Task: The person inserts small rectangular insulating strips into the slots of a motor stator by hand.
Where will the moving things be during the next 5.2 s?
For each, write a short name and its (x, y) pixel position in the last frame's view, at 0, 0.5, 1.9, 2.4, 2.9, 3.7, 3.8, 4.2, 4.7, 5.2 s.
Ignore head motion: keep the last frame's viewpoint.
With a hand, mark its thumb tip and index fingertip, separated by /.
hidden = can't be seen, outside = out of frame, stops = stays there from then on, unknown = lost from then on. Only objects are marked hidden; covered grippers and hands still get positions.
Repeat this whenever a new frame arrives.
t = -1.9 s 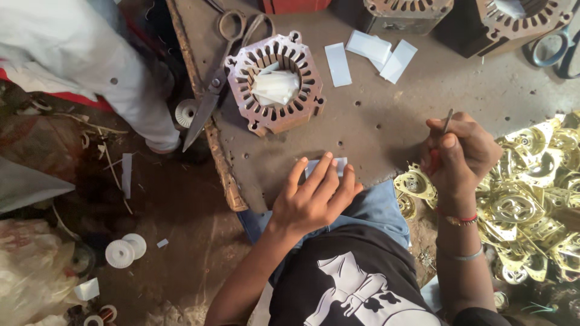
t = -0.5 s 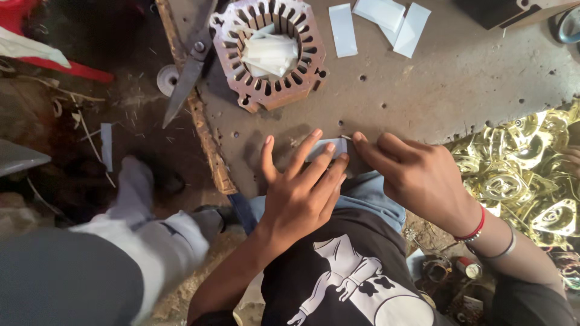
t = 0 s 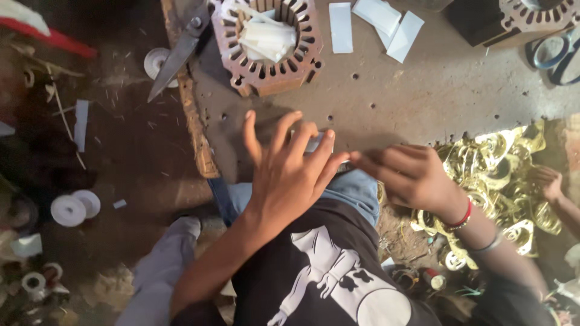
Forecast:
small red-handled metal tool: (352, 161) (433, 137) (356, 152) (436, 120) (438, 123) (443, 118) (444, 119) (445, 117) (386, 132) (347, 144)
white rectangular insulating strip: (314, 142) (327, 133) (325, 132) (326, 107) hidden hidden hidden hidden hidden hidden
white rectangular insulating strip: (341, 27) (341, 27) (341, 27) (341, 27) (341, 27) (346, 29) (347, 39) (320, 124) (324, 131) (319, 139)
left hand: (340, 159)/(330, 139) (323, 153)/(327, 137) (342, 162)/(340, 128) (306, 122)/(320, 111) (261, 56)/(282, 41) (365, 94)/(364, 50) (362, 110)/(356, 66) (327, 153)/(335, 134) (313, 147)/(331, 128) (325, 165)/(334, 147)
right hand: (384, 174)/(361, 154) (438, 144)/(436, 128) (382, 164)/(359, 146) (441, 128)/(437, 121) (443, 130)/(439, 121) (445, 130)/(441, 117) (447, 129)/(442, 116) (445, 124)/(439, 116) (393, 141)/(387, 123) (383, 171)/(350, 142)

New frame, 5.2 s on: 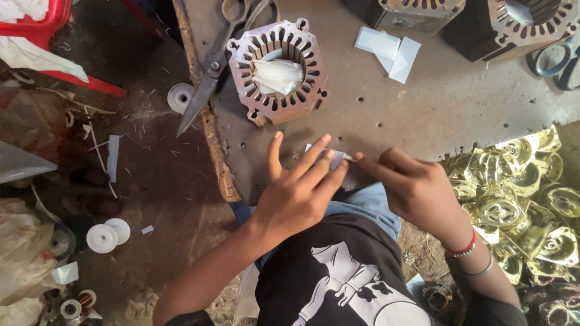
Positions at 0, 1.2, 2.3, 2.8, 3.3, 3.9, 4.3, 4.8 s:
small red-handled metal tool: (353, 160) (361, 161) (349, 174) (411, 138) (422, 139) (446, 133) (450, 130) (451, 128)
white rectangular insulating strip: (326, 157) (328, 150) (319, 153) (294, 150) hidden hidden hidden hidden
white rectangular insulating strip: (378, 42) (378, 42) (378, 42) (378, 42) (378, 42) (383, 47) (350, 141) (347, 148)
left hand: (333, 182)/(341, 164) (326, 166)/(333, 154) (330, 183)/(338, 155) (322, 156)/(324, 151) (272, 91)/(288, 65) (375, 93)/(380, 55) (357, 166)/(352, 142) (356, 167)/(348, 149)
right hand: (392, 184)/(356, 158) (396, 179)/(368, 159) (374, 178)/(359, 171) (415, 143)/(408, 128) (428, 146)/(420, 128) (453, 139)/(445, 121) stops

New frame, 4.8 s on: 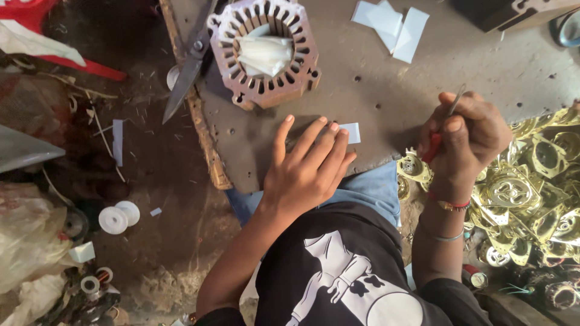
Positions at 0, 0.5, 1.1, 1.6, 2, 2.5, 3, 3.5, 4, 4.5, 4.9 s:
small red-handled metal tool: (450, 110) (440, 111) (441, 106) (347, 131) (340, 134) (342, 169) (352, 145) (345, 135) (342, 137) (419, 121) (420, 117)
white rectangular insulating strip: (339, 134) (333, 164) (327, 135) (312, 136) (312, 137) (307, 143) (315, 145) (315, 139) (310, 136) (305, 170) hidden
left hand: (349, 153)/(341, 134) (348, 176)/(347, 164) (326, 144)/(338, 128) (335, 166)/(334, 141) (329, 164)/(329, 146) (334, 160)/(327, 142) (313, 161)/(323, 150) (325, 173)/(333, 147) (326, 166)/(327, 140) (318, 175)/(325, 166) (257, 45)/(275, 25)
right hand: (456, 122)/(445, 104) (445, 120)/(433, 104) (433, 117)/(426, 105) (387, 160)/(353, 130) (381, 165)/(345, 131) (371, 181)/(344, 170) (396, 174)/(362, 145) (387, 163)/(350, 132) (376, 163)/(345, 138) (418, 133)/(414, 112) (423, 130)/(421, 110)

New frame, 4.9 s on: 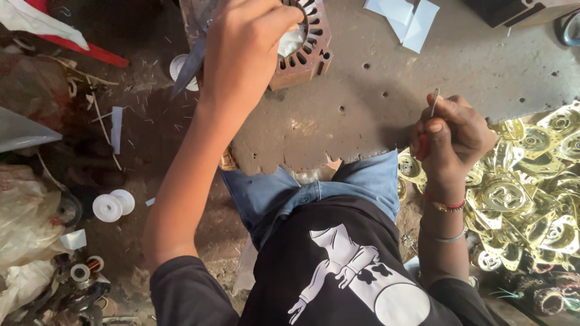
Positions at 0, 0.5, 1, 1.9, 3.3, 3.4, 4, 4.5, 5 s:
small red-handled metal tool: (432, 110) (435, 113) (435, 120) (356, 131) (362, 129) (362, 128) (359, 129) (436, 110) (443, 108)
white rectangular insulating strip: (389, 6) (389, 6) (367, 86) (327, 134) (334, 130) (333, 129) (332, 122) (314, 153) hidden
left hand: (278, 27)/(299, 7) (353, 58)/(382, 37) (387, 124)/(374, 86) (343, 160)/(348, 141) (343, 168)/(356, 139) (340, 162)/(355, 136) (348, 164)/(348, 127) (337, 163)/(344, 153) (273, 24)/outside
right hand: (435, 122)/(433, 103) (435, 124)/(433, 102) (438, 127)/(433, 108) (395, 154)/(364, 129) (399, 158)/(371, 128) (400, 157)/(369, 126) (392, 153)/(364, 127) (430, 124)/(421, 108) (446, 119)/(438, 99)

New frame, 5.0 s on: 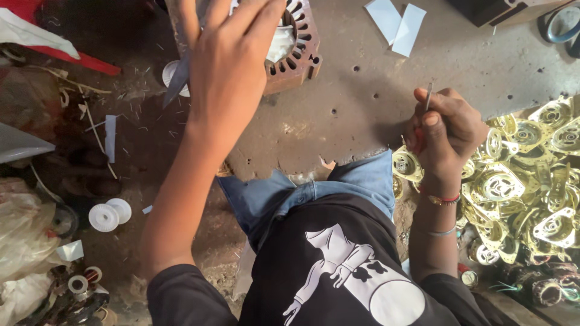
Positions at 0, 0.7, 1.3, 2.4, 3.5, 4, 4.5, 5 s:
small red-handled metal tool: (427, 104) (458, 110) hidden (345, 164) (345, 128) (397, 113) (413, 108) (419, 103)
white rectangular insulating strip: (385, 19) (336, 103) (313, 132) (315, 136) (319, 132) (320, 146) (283, 14) hidden
left hand: (251, 28)/outside (348, 146)/(346, 102) (322, 149)/(327, 129) (340, 156)/(331, 133) (324, 159)/(334, 140) (331, 168)/(337, 149) (270, 21)/(279, 8) (255, 29)/outside
right hand: (430, 116)/(422, 95) (461, 119)/(450, 100) (405, 128)/(402, 111) (380, 166)/(349, 159) (388, 162)/(352, 128) (411, 126)/(396, 118) (418, 112)/(409, 103) (422, 112)/(413, 101)

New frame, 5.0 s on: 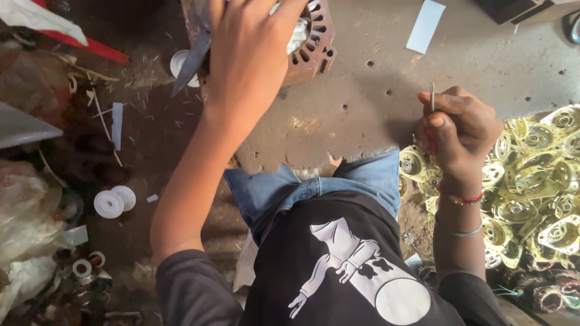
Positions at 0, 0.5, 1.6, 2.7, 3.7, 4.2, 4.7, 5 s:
small red-handled metal tool: (432, 105) (463, 111) (358, 136) (388, 150) (354, 146) (442, 107) (448, 108) (412, 122)
white rectangular insulating strip: (425, 26) (423, 32) (330, 132) (341, 131) (327, 129) (316, 83) hidden hidden
left hand: (272, 23)/outside (417, 91)/(416, 39) (341, 162)/(344, 140) (327, 138)/(334, 125) (343, 165)/(341, 128) (302, 107)/(319, 97) (288, 13)/(277, 7) (341, 117)/(350, 93)
right hand: (436, 114)/(426, 103) (465, 121)/(461, 101) (394, 156)/(362, 132) (406, 154)/(394, 144) (381, 156)/(361, 145) (446, 119)/(443, 97) (448, 118)/(443, 100) (421, 125)/(419, 117)

